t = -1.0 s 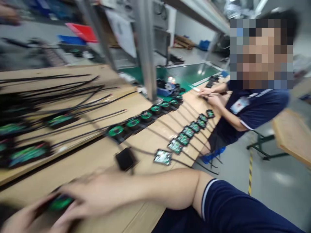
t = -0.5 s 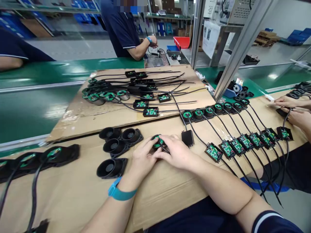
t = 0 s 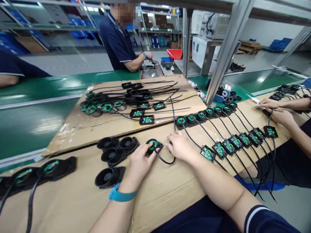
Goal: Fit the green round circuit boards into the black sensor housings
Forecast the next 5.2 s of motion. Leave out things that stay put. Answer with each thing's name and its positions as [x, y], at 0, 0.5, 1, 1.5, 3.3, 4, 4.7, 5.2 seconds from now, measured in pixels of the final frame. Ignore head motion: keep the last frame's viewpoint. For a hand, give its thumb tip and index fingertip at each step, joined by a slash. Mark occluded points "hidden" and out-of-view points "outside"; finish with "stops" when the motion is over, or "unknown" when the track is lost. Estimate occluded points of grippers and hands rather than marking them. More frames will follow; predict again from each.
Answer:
black sensor housing with wired green board: [154, 146] [154, 144] [155, 145] [172, 132] [173, 128] [173, 128] [173, 128] [181, 123]
black sensor housing: [128, 144] [128, 144] [128, 144] [128, 144] [146, 146] [144, 146] stops
black sensor housing with wired green board: [181, 122] [181, 122] [181, 122] [181, 122] [181, 122] [181, 122] [185, 123] [193, 120]
black sensor housing with wired green board: [192, 118] [192, 118] [192, 118] [192, 118] [192, 118] [192, 118] [195, 120] [204, 117]
left hand: [157, 149]/[154, 144] [156, 150]/[151, 143] [155, 147]/[149, 141] [168, 135]/[165, 130] [151, 145]/[142, 140] [152, 145]/[143, 136] [176, 139]/[173, 125] [183, 128]/[183, 119]
right hand: [166, 144]/[168, 141] [153, 220]/[165, 198] outside [218, 180]/[224, 188] [206, 173]/[206, 160] [213, 170]/[218, 156] [232, 177]/[229, 170] [238, 167]/[231, 165]

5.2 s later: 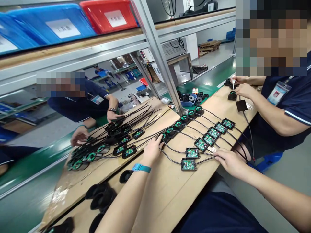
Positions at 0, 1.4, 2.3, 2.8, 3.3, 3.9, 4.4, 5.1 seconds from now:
black sensor housing: [126, 177] [122, 179] [133, 181] [133, 178] [132, 181] [133, 177] [131, 179] [135, 179]
round green circuit board with cable and control box: [102, 149] [102, 149] [89, 159] [118, 122] [151, 181] [159, 171] [159, 171] [152, 165]
left hand: [163, 142]/[162, 135] [133, 176]/[129, 169] [138, 175]/[132, 171] [139, 175]/[130, 168] [139, 175]/[125, 172] [140, 177]/[129, 170] [141, 177]/[127, 171] [141, 178]/[133, 171]
right hand: [217, 156]/[213, 157] [182, 155]/[181, 147] [77, 168]/[86, 160] [101, 117]/[107, 123] [152, 179]/[153, 181] [151, 180]/[153, 170] [150, 178]/[148, 169] [138, 174]/[135, 163]

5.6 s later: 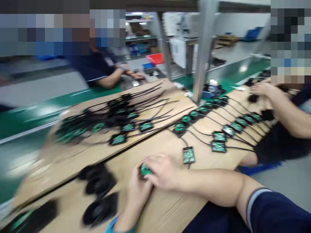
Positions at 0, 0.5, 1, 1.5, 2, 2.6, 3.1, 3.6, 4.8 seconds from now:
black sensor housing: [144, 171] [149, 166] [150, 166] [143, 166] [147, 169] [149, 161] [170, 136] stops
round green circuit board with cable and control box: [145, 170] [148, 164] [150, 165] [144, 164] [146, 166] [149, 159] [170, 135] stops
black sensor housing: [99, 185] [99, 185] [99, 185] [99, 185] [99, 185] [99, 185] [99, 185] [99, 185] [133, 166]
left hand: [153, 174]/[148, 163] [159, 165]/[150, 157] [162, 179]/[145, 155] [123, 178]/[122, 159] [153, 172]/[145, 159] [153, 162]/[144, 153] [173, 141]/[167, 129] [157, 162]/[147, 152] [141, 167]/[135, 161]
right hand: [144, 180]/[142, 168] [157, 145]/[158, 140] [148, 173]/[148, 163] [141, 176]/[142, 167] [166, 167]/[171, 159] outside/[188, 201] [236, 159]/[231, 156] [212, 165]/[212, 163] [97, 132]/[96, 126]

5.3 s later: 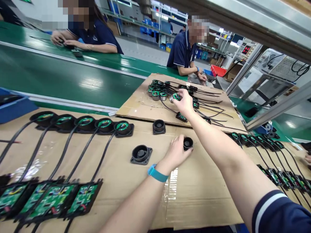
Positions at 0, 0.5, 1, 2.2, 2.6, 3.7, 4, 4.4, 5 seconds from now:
black sensor housing: [188, 143] [184, 142] [184, 143] [193, 156] [193, 156] [186, 163] [187, 162] [184, 167] [173, 145]
round green circuit board with cable and control box: [176, 97] [195, 162] [193, 163] [201, 155] [196, 154] [187, 162] [188, 160] [185, 164] [174, 144]
left hand: [190, 149]/[187, 140] [189, 147]/[184, 132] [189, 148]/[185, 135] [196, 160]/[199, 148] [196, 161]/[199, 150] unknown
right hand: [173, 100]/[178, 91] [197, 167]/[193, 165] [194, 169]/[191, 165] [201, 161]/[203, 149] [200, 161]/[198, 151] [184, 173]/[187, 165] [191, 170]/[189, 162] [191, 171]/[189, 159] [200, 154]/[200, 146]

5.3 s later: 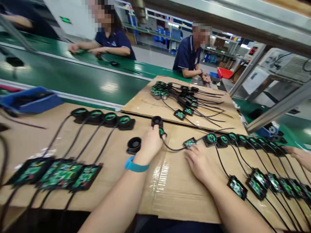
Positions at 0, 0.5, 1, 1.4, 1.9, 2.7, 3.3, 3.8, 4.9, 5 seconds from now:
black sensor housing: [161, 133] [161, 132] [184, 142] [205, 143] [210, 143] [210, 143] [213, 142] [213, 141] [213, 140] [212, 142]
round green circuit board with cable and control box: [161, 132] [163, 131] [191, 142] [213, 144] [220, 146] [211, 142] [213, 141] [213, 140] [214, 139] [213, 142]
left hand: [162, 135]/[158, 128] [162, 133]/[157, 124] [181, 142]/[177, 131] [200, 143]/[198, 133] [206, 144]/[203, 133] [206, 147]/[200, 128] [209, 144]/[203, 132] stops
right hand: [186, 155]/[184, 152] [175, 185]/[179, 160] [201, 227]/[194, 206] [236, 212]/[227, 204] [237, 201]/[233, 191] [236, 146]/[235, 134] [230, 144]/[232, 137] [257, 137]/[260, 141] [262, 146]/[269, 147] [267, 148]/[274, 149]

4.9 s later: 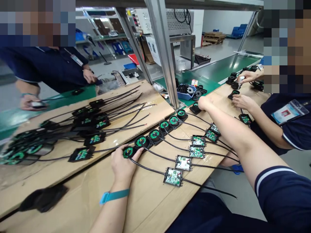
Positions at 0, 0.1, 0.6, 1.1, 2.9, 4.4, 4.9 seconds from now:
black sensor housing with wired green board: [155, 136] [155, 136] [155, 136] [156, 136] [161, 131] hidden hidden
black sensor housing: [142, 143] [142, 143] [142, 143] [143, 143] [152, 136] hidden hidden
round green circuit board with cable and control box: [141, 141] [141, 141] [141, 141] [143, 142] [151, 134] hidden hidden
black sensor housing: [129, 153] [131, 156] [131, 152] [133, 152] [144, 144] hidden hidden
round green circuit board with cable and control box: [128, 151] [130, 155] [130, 152] [132, 152] [143, 141] hidden hidden
black sensor housing: outside outside outside outside outside [107, 189] [101, 192]
round green circuit board with cable and control box: [33, 152] [33, 152] [33, 152] [33, 152] [33, 152] outside hidden
black sensor housing with wired green board: [196, 107] [199, 108] [202, 104] [202, 104] hidden hidden hidden
left hand: [142, 149]/[130, 146] [142, 149]/[130, 146] [142, 149]/[130, 146] [142, 148]/[132, 146] [115, 187]/[106, 182] [114, 197]/[106, 183] [109, 201]/[100, 188]
right hand: [195, 108]/[200, 103] [199, 106]/[204, 102] [182, 108]/[185, 105] [171, 130]/[177, 118] [188, 192]/[181, 174] [11, 167]/outside unknown

